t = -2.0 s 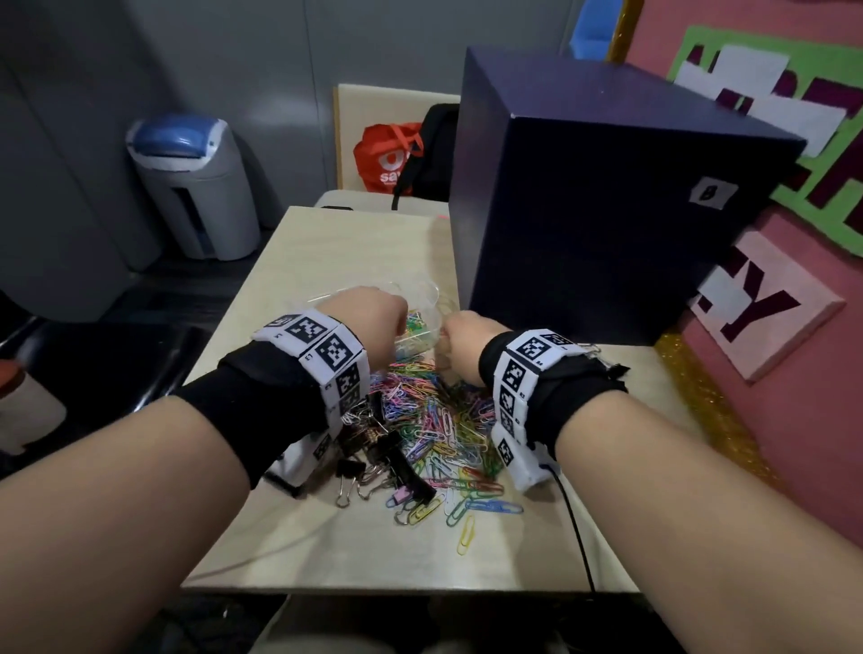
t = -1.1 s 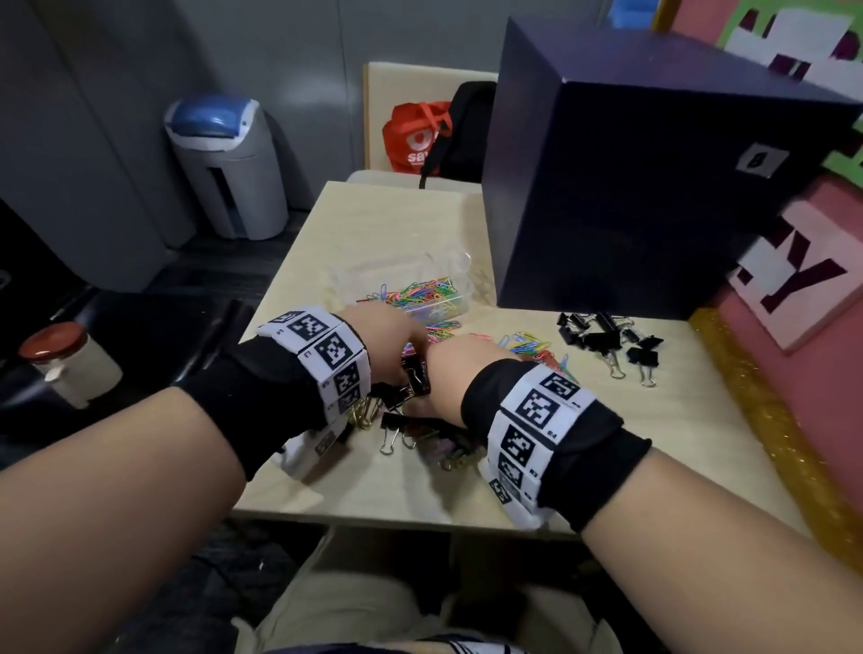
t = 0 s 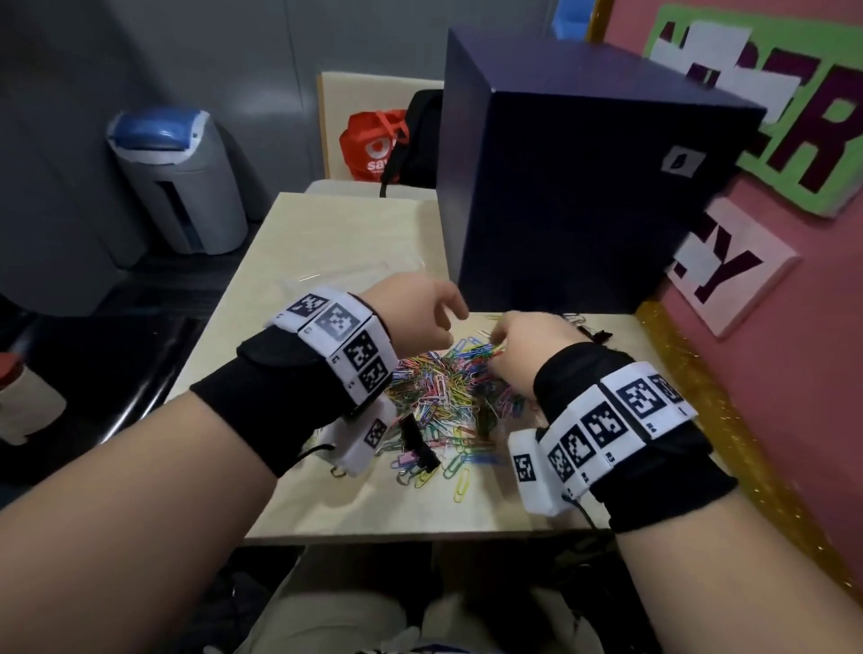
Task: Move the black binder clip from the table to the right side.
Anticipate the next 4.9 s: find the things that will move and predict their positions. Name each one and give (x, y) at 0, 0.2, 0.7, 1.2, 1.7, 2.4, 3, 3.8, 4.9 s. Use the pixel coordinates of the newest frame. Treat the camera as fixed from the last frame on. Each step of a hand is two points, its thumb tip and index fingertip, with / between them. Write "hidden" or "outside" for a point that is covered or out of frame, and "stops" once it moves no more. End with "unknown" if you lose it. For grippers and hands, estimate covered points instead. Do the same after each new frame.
large black binder clip: (419, 446) (419, 446) (406, 407) (424, 381) (497, 347) (503, 365) (488, 361) (554, 316) hidden
black binder clip: hidden hidden (287, 451) (310, 421) (425, 350) (460, 336) (429, 336) hidden hidden
left hand: (454, 336)/(468, 312) (387, 369)/(390, 358) (300, 445)/(281, 415) (318, 411)/(319, 397) (440, 338)/(442, 325) (473, 322)/(481, 323) (459, 320)/(460, 319) (490, 305)/(497, 289) (332, 416)/(347, 379)
right hand: (494, 355)/(495, 338) (418, 418)/(435, 396) (405, 427)/(400, 392) (426, 393)/(418, 369) (505, 359)/(488, 338) (512, 371)/(496, 353) (496, 369)/(481, 349) (541, 322)/(556, 300) (364, 430)/(358, 410)

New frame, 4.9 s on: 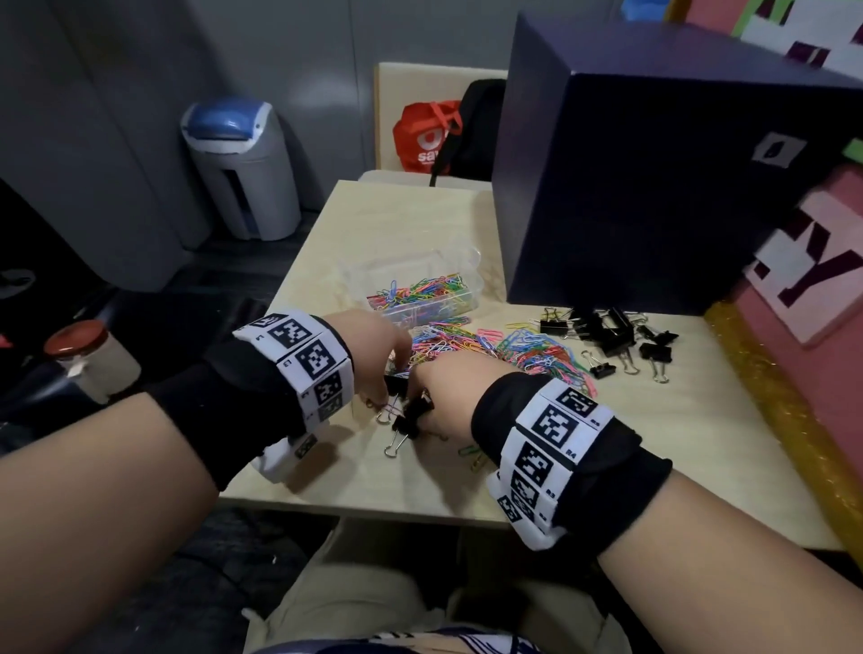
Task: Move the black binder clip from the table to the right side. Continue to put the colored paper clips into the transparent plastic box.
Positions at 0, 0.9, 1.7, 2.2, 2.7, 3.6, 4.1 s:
black binder clip: (395, 386) (408, 361) hidden hidden hidden hidden hidden
black binder clip: (417, 407) (432, 369) (558, 326) hidden hidden hidden hidden
left hand: (386, 397)/(401, 363) (402, 368)/(389, 349) (528, 313)/(529, 287) (429, 416)/(398, 399) (428, 414)/(419, 400) (443, 353)/(416, 347) (366, 358)/(360, 343)
right hand: (418, 413)/(411, 393) (425, 379)/(429, 356) (576, 319)/(587, 297) (454, 403)/(488, 406) (464, 401)/(471, 386) (496, 361)/(506, 355) (424, 344)/(418, 346)

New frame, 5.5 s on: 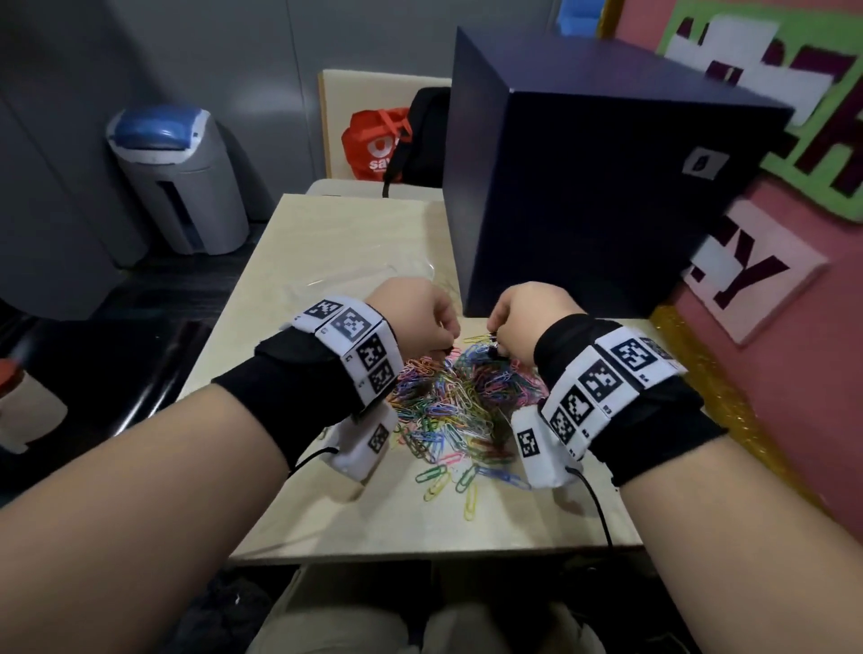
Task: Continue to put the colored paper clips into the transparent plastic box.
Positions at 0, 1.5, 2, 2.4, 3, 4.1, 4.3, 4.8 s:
bunch of colored paper clips: hidden (414, 371) (420, 359) (417, 354) (403, 312) hidden hidden hidden
bunch of colored paper clips: hidden hidden hidden hidden (405, 378) (407, 361) (405, 371) (412, 344)
left hand: (446, 336)/(456, 337) (360, 338)/(379, 325) (411, 375)/(398, 363) (394, 372)/(395, 359) (378, 296)/(370, 285) (418, 383)/(381, 368) (404, 395)/(383, 373) (404, 338)/(394, 335)
right hand: (504, 330)/(493, 331) (477, 366)/(478, 367) (425, 389)/(439, 345) (449, 355)/(437, 346) (455, 352)/(438, 345) (424, 345)/(426, 346) (407, 383)/(417, 355) (447, 355)/(430, 347)

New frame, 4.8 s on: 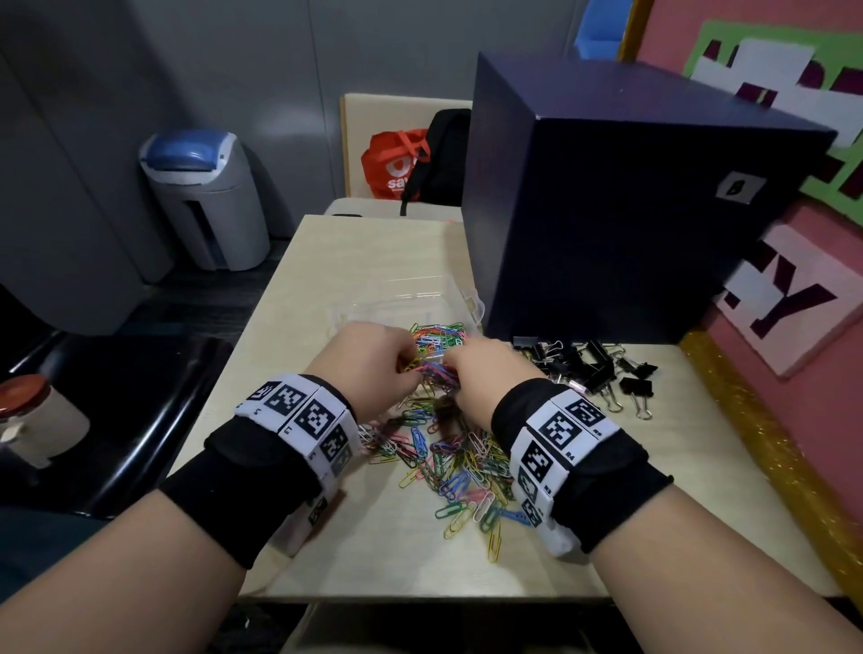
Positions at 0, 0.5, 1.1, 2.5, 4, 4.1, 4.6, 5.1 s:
transparent plastic box: (409, 317) (409, 317) (409, 323) (423, 342) (411, 328) stops
bunch of colored paper clips: (431, 369) (424, 345) (430, 353) (427, 340) stops
left hand: (423, 365)/(413, 361) (401, 335)/(394, 319) (416, 375)/(426, 365) (417, 348)/(416, 342) (373, 451)/(377, 402) (361, 431)/(349, 393) (410, 423)/(396, 406) (467, 414)/(473, 396)
right hand: (467, 382)/(450, 373) (451, 354)/(440, 343) (437, 346)/(429, 314) (470, 341)/(457, 336) (487, 377)/(471, 373) (503, 376)/(493, 371) (516, 375)/(500, 371) (487, 397)/(504, 386)

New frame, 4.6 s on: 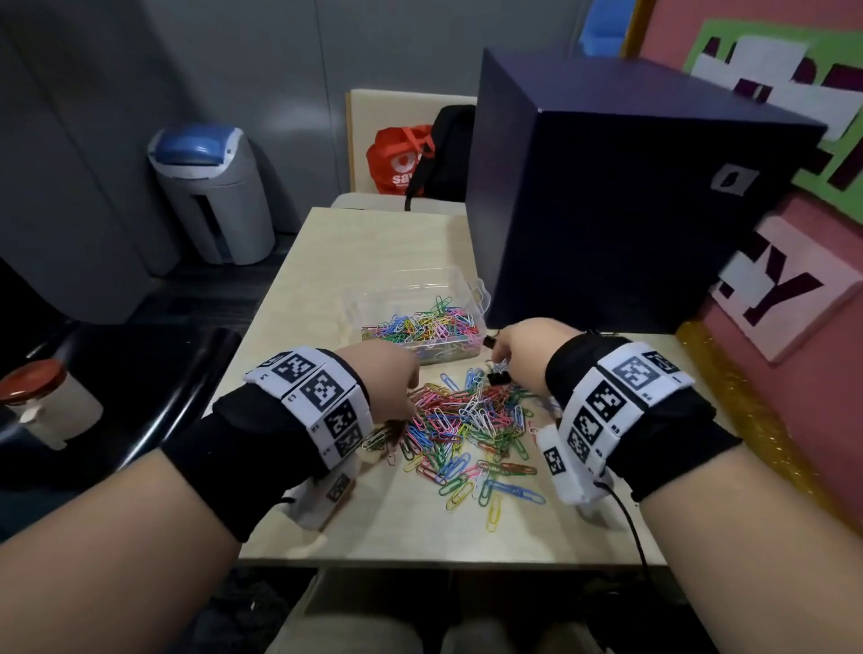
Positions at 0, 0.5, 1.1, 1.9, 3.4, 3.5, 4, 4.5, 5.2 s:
left hand: (415, 403)/(402, 388) (470, 395)/(476, 380) (493, 388)/(493, 390) (499, 377)/(494, 384) (527, 387)/(534, 391) (524, 392)/(555, 397) (515, 388)/(530, 401) (534, 397)/(549, 396) (542, 393)/(553, 386)
right hand: (517, 359)/(502, 356) (489, 380)/(505, 371) (570, 358)/(573, 358) (554, 367)/(545, 355) (560, 371)/(559, 369) (564, 368)/(557, 358) (549, 380)/(529, 362) (564, 377)/(553, 364) (582, 342)/(578, 350)

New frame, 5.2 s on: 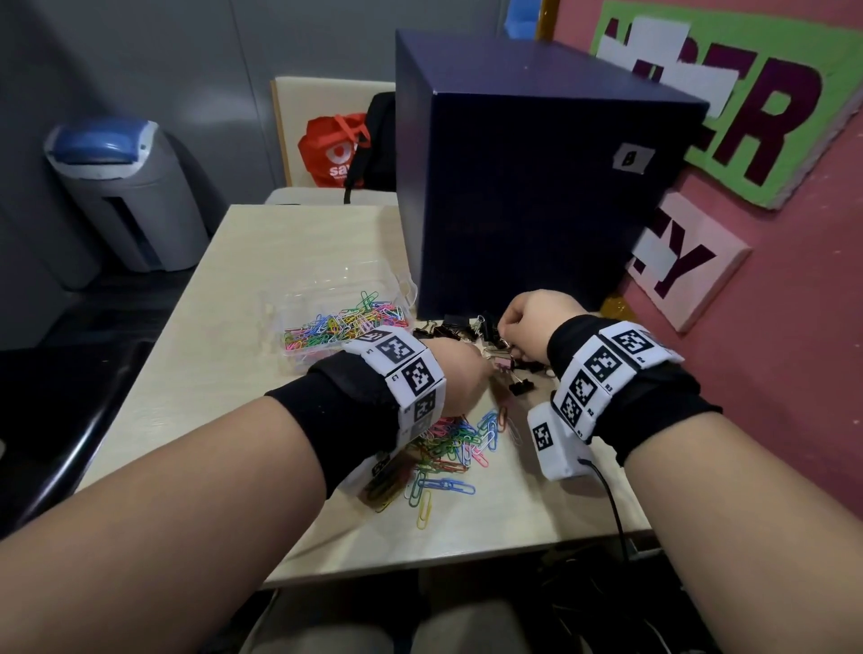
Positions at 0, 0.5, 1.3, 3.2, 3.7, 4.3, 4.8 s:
bunch of colored paper clips: hidden hidden hidden (397, 414) (397, 414) (382, 411) (369, 389)
left hand: (470, 382)/(483, 373) (487, 408)/(509, 405) (434, 375)/(440, 366) (390, 360)/(414, 342) (332, 406)/(338, 378) (333, 463)/(344, 384) (334, 408)/(335, 399)
right hand: (507, 327)/(506, 335) (520, 373)/(535, 371) (479, 359)/(465, 346) (481, 361)/(477, 358) (458, 412)/(464, 382) (417, 432)/(435, 380) (391, 395)/(387, 374)

